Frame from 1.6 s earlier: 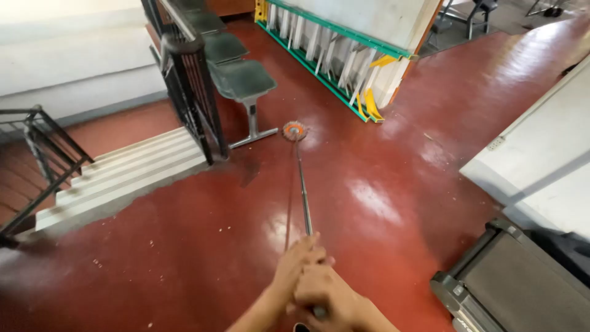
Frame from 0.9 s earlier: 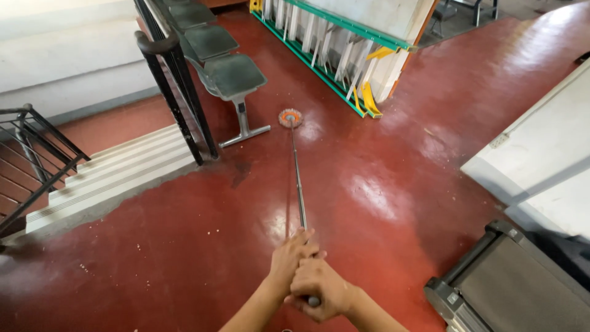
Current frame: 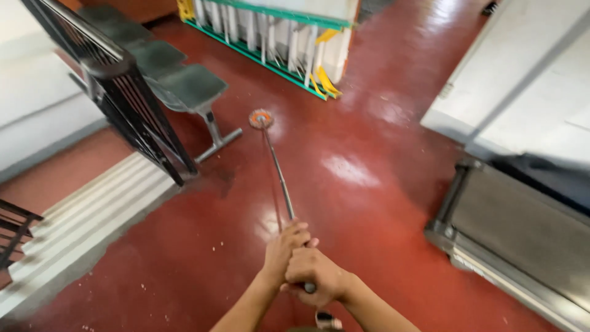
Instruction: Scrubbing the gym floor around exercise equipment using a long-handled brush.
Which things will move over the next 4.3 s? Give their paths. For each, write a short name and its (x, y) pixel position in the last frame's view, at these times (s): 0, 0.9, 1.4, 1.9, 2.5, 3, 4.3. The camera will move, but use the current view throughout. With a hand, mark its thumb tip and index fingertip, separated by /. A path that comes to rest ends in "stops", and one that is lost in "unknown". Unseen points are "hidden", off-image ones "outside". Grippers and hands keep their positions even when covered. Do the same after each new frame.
long-handled mop with round orange head: (283, 186) (292, 209) (295, 205) (307, 209) (311, 214) (314, 214) (316, 225)
left hand: (314, 243)/(303, 248) (322, 289)/(308, 295) (312, 290)/(306, 290) (320, 298)/(310, 298) (326, 286)/(320, 284) (335, 288)/(325, 285) (325, 304)/(316, 301)
right hand: (286, 288)/(300, 288) outside outside (299, 306)/(301, 300) outside outside outside

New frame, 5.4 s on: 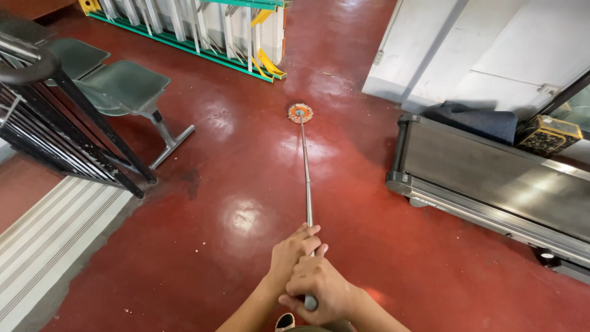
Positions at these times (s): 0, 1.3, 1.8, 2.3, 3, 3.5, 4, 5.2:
long-handled mop with round orange head: (308, 184) (314, 188) (322, 187) (323, 189) (345, 197) (382, 217) (366, 176) (344, 118)
left hand: (323, 249)/(314, 253) (327, 257)/(321, 261) (340, 261)/(333, 262) (334, 265)/(330, 266) (361, 278)/(355, 277) (386, 302)/(380, 299) (329, 260)/(334, 230) (313, 173)/(316, 149)
right hand: (286, 300)/(302, 305) (289, 315)/(308, 318) (298, 323)/(321, 325) (295, 320)/(314, 323) outside outside (332, 247)/(337, 248) (322, 158)/(322, 161)

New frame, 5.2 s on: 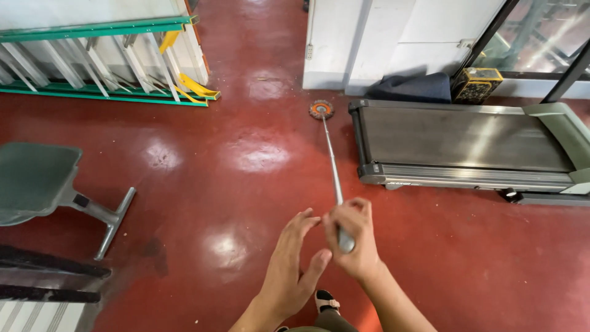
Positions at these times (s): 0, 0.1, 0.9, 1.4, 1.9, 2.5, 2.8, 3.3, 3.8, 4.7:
long-handled mop with round orange head: (333, 162) (335, 144) (377, 181) outside outside outside outside (516, 326) (517, 314) outside
left hand: (329, 254)/(319, 219) (335, 247)/(328, 217) (350, 256)/(356, 224) (420, 329)/(427, 312) outside outside outside outside outside outside
right hand: (325, 219)/(326, 223) (332, 194)/(331, 195) (377, 263)/(376, 265) outside unknown

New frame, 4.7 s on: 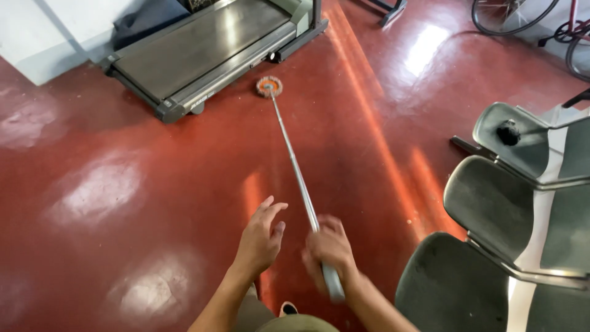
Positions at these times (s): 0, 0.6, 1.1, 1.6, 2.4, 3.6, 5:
long-handled mop with round orange head: (295, 164) (307, 200) (301, 199) (290, 197) (261, 193) (262, 189) (284, 195)
left hand: (280, 227)/(284, 206) (341, 265)/(338, 263) (342, 260)/(331, 272) (343, 259)/(334, 273) (314, 245)/(306, 260) (312, 253)/(302, 255) (320, 260)/(308, 258)
right hand: (305, 253)/(309, 263) (314, 319)/(327, 323) (314, 323)/(333, 331) (320, 319)/(340, 321) (298, 295)/(315, 299) (286, 308)/(302, 313) outside

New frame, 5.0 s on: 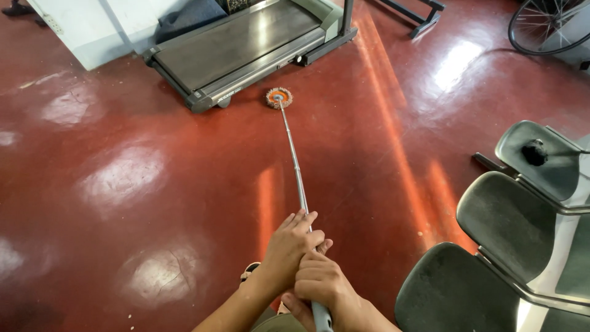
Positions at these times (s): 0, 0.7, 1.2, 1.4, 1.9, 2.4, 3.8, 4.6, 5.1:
long-handled mop with round orange head: (299, 173) (301, 170) (308, 169) (305, 165) (299, 125) (296, 87) (308, 61) (310, 42) (332, 43)
left hand: (327, 242)/(315, 240) (323, 243)/(311, 242) (320, 239)/(306, 240) (316, 237)/(301, 239) (306, 192)/(298, 190) (303, 156)/(297, 153) (307, 124)/(311, 114) (286, 103)/(288, 80) (318, 71)/(319, 47)
right hand: (286, 293)/(306, 304) (283, 294)/(299, 302) (277, 283)/(288, 289) (274, 275)/(285, 281) (265, 206)/(274, 210) (265, 158)/(277, 157) (277, 117)/(286, 116) (293, 95)/(295, 89) (311, 97)/(310, 95)

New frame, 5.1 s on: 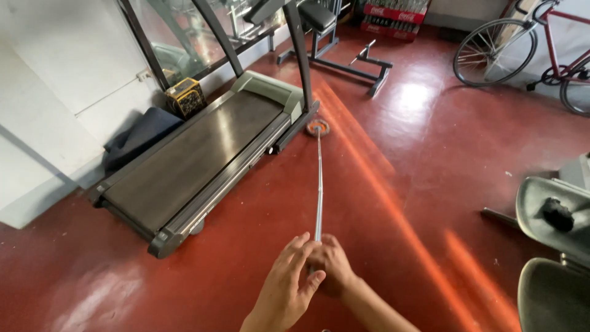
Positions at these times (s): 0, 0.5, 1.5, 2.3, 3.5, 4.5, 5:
long-handled mop with round orange head: (320, 190) (341, 171) (338, 144) (340, 112) (398, 62) (427, 39) (415, 25)
left hand: (323, 276)/(316, 243) (355, 243)/(354, 223) (365, 181)/(374, 167) (367, 149)/(369, 148) (405, 95)/(400, 102) (444, 69)/(438, 75) (420, 52)/(418, 58)
right hand: (310, 265)/(308, 264) (341, 245)/(333, 239) (344, 211)/(340, 201) (339, 185)/(337, 176) (447, 72)/(449, 87) (495, 37)/(492, 52) (484, 14)/(486, 26)

